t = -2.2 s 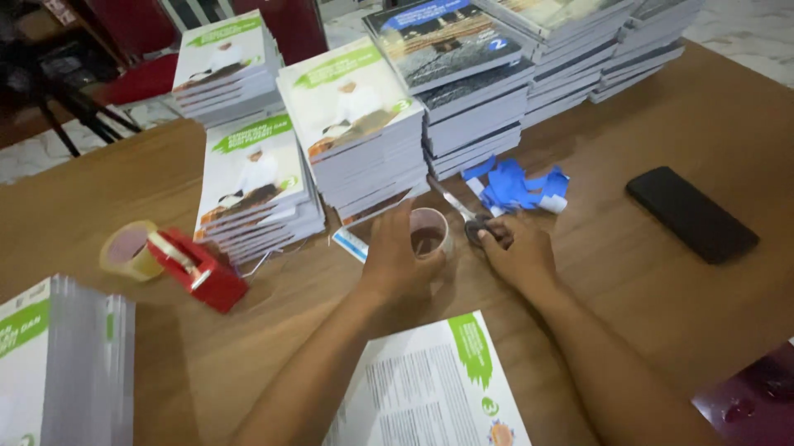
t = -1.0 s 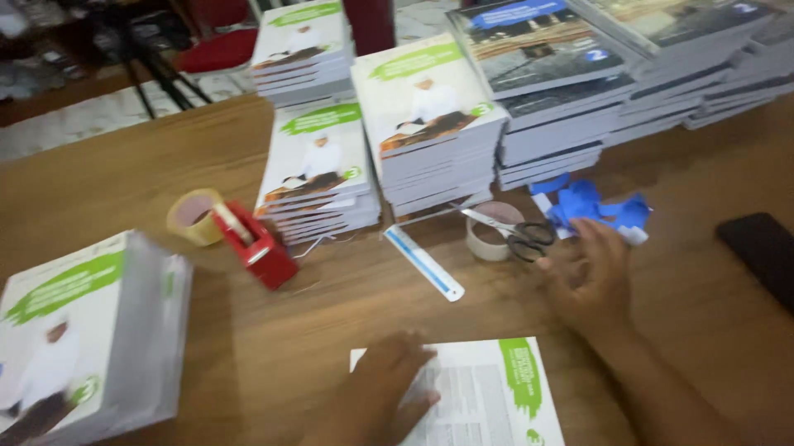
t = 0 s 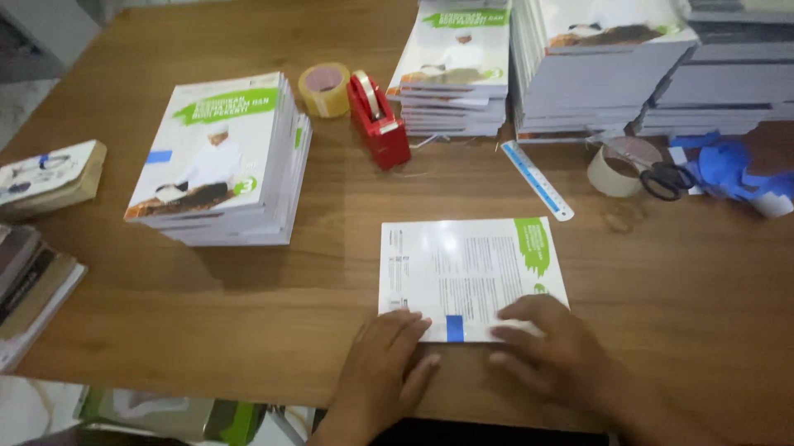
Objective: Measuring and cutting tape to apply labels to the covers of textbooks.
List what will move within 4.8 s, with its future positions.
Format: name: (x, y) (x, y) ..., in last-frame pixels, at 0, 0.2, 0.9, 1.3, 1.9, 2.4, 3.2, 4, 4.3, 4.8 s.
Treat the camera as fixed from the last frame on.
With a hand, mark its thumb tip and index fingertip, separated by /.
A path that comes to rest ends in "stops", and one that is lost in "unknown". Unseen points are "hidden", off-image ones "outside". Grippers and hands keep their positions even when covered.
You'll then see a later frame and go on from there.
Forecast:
white and green textbook: (471, 280) (468, 280) (469, 277) (469, 280) (471, 278) (449, 216) (473, 228) (270, 145) (223, 146) (216, 147)
left hand: (434, 355)/(427, 320) (428, 358)/(416, 318) (452, 316)/(419, 273) (422, 283)/(421, 275) (469, 349)/(457, 303) (373, 265)/(396, 275) (397, 266)/(409, 254) (164, 205)/(154, 189) (134, 193)/(117, 180) (104, 200)/(123, 176)
right hand: (494, 355)/(492, 329) (466, 395)/(445, 321) (468, 350)/(471, 286) (453, 298)/(474, 280) (576, 219)/(575, 228) (524, 262)/(529, 235) (525, 270)/(521, 257) (293, 160)/(300, 128) (241, 161)/(271, 117) (218, 198)/(221, 166)

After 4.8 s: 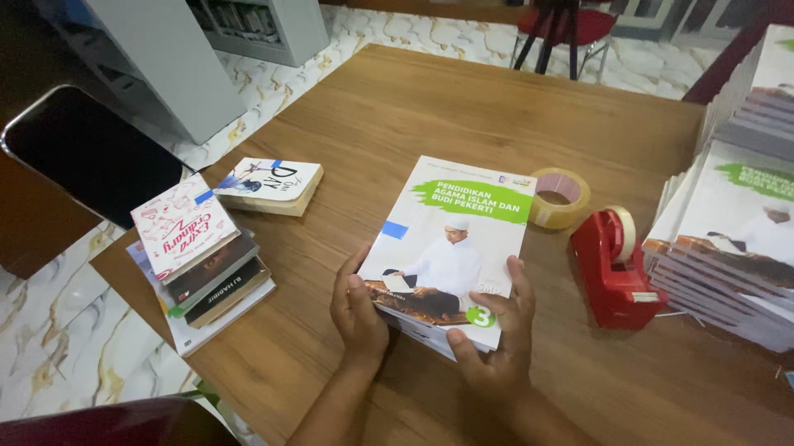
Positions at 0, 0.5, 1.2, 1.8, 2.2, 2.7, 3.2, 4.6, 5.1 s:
white and green textbook: (751, 223) (751, 223) (751, 223) (751, 223) (751, 223) (751, 223) (751, 223) outside outside
left hand: (352, 279)/(367, 253) (354, 271)/(374, 267) outside (744, 372)/(748, 362) (740, 370)/(721, 327) (770, 400)/(744, 349) (762, 373)/(753, 339) outside outside
right hand: (455, 330)/(473, 301) (445, 323)/(469, 303) outside/(659, 421) (739, 427)/(754, 381) (738, 372)/(718, 349) (744, 387)/(747, 342) (786, 353)/outside outside outside

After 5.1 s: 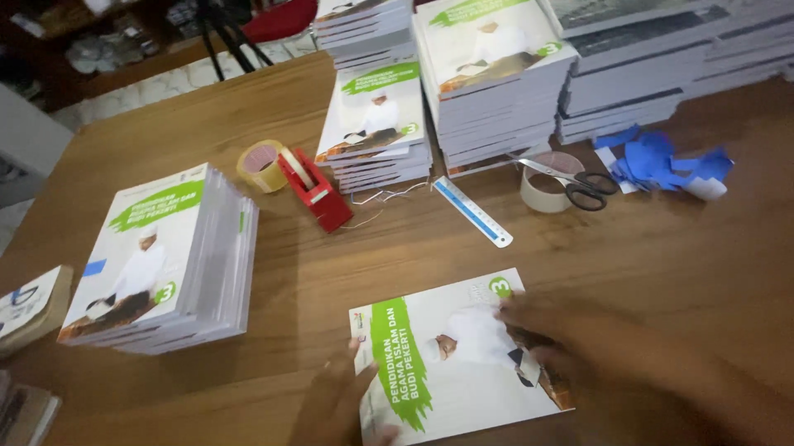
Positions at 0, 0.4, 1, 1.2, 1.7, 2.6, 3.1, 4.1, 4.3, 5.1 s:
white and green textbook: (457, 356) (450, 334) (455, 284) stops
left hand: (397, 428)/(375, 365) (457, 388)/(426, 293) (612, 306)/(604, 272) (669, 301)/(646, 270) (712, 222)/(722, 158) (701, 216)/(670, 172) (693, 238)/(662, 185) (696, 225)/(683, 174) (694, 221)/(674, 164) (690, 130)/(686, 122)
right hand: (534, 352)/(504, 311) (468, 350)/(445, 289) (716, 151)/(728, 136) (766, 145)/(762, 139) (762, 143)/(760, 143) (726, 146)/(722, 142) (674, 184)/(687, 176) (703, 162)/(693, 153) (697, 169)/(690, 175) (679, 162)/(673, 162)

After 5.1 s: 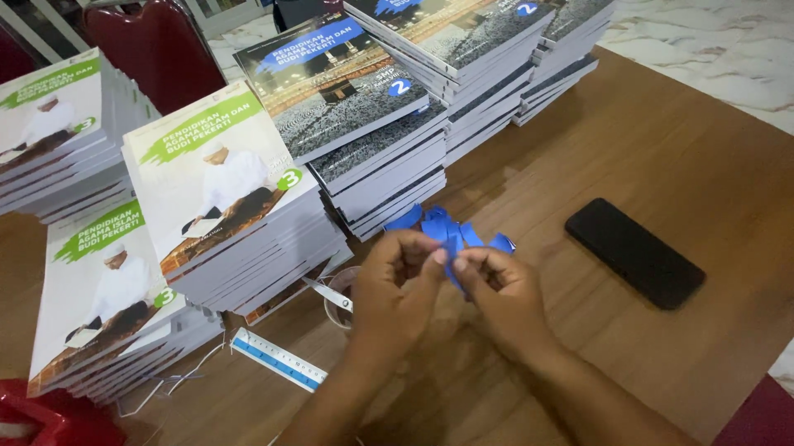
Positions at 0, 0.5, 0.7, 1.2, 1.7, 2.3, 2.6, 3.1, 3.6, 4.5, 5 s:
black-handled scissors: (344, 302) (344, 302) (344, 302) (344, 302) (344, 302) (323, 362) (313, 353) outside outside outside hidden
short blue label strip: (453, 263) (430, 272) (429, 274) (425, 283) (420, 281) (220, 410) outside outside outside outside outside
left hand: (446, 253)/(440, 244) (407, 242)/(394, 248) (406, 241)/(393, 249) (400, 244)/(384, 257) (394, 243)/(382, 249) (175, 372)/(217, 341) outside outside outside outside outside
right hand: (457, 262)/(453, 261) (440, 314)/(433, 293) (444, 319)/(439, 300) (441, 328)/(438, 312) (434, 324)/(428, 312) (409, 336)/(407, 309) (389, 329)/(385, 293) (345, 363)/(334, 329) outside outside outside

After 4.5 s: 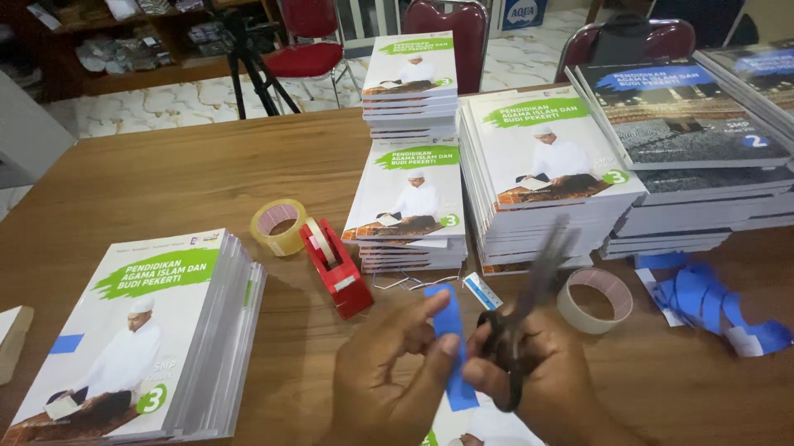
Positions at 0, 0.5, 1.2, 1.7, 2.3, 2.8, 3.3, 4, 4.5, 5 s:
black-handled scissors: (516, 320) (452, 375) (443, 368) (443, 364) (440, 366) (440, 367) (443, 367) (447, 365) (452, 370) (453, 371)
short blue label strip: (452, 347) (416, 339) (407, 328) (406, 327) (404, 330) (401, 330) (403, 330) (418, 337) (420, 344) (420, 345)
left hand: (451, 339)/(443, 295) (418, 343)/(396, 292) (410, 331)/(384, 281) (409, 334)/(383, 284) (407, 334)/(381, 284) (406, 333)/(380, 285) (408, 336)/(380, 287) (424, 344)/(396, 291) (430, 350)/(404, 298) (431, 352)/(403, 298)
right hand: (465, 370)/(482, 340) (440, 434)/(432, 395) (435, 425)/(470, 417) (443, 425)/(458, 419) (444, 438)/(464, 427) (439, 429)/(463, 422) (439, 430)/(459, 426) (448, 428)/(453, 422) (444, 425)/(466, 425) (446, 422)/(464, 415)

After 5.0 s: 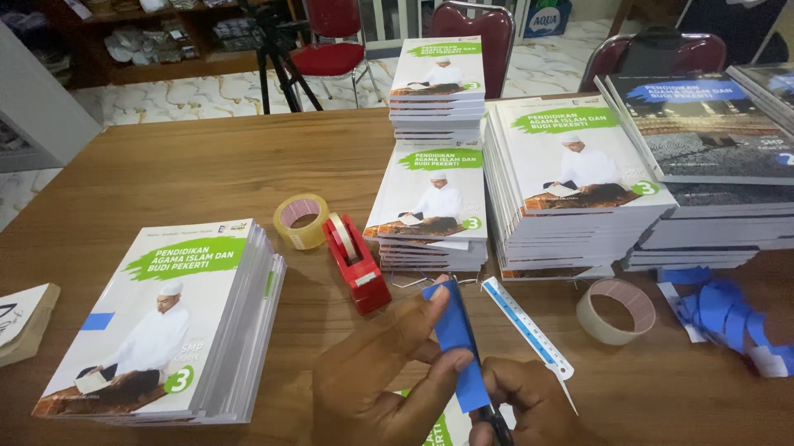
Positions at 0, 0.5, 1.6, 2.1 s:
black-handled scissors: (479, 374) (479, 374) (490, 361) (458, 365)
white and green textbook: (447, 429) (447, 429) outside outside
short blue label strip: (457, 344) (456, 344) outside outside
left hand: (466, 352)/(442, 296) (461, 353)/(440, 296) outside outside
right hand: (471, 424)/(486, 420) (471, 427)/(490, 418) (515, 393)/(508, 361) (490, 376)/(474, 362)

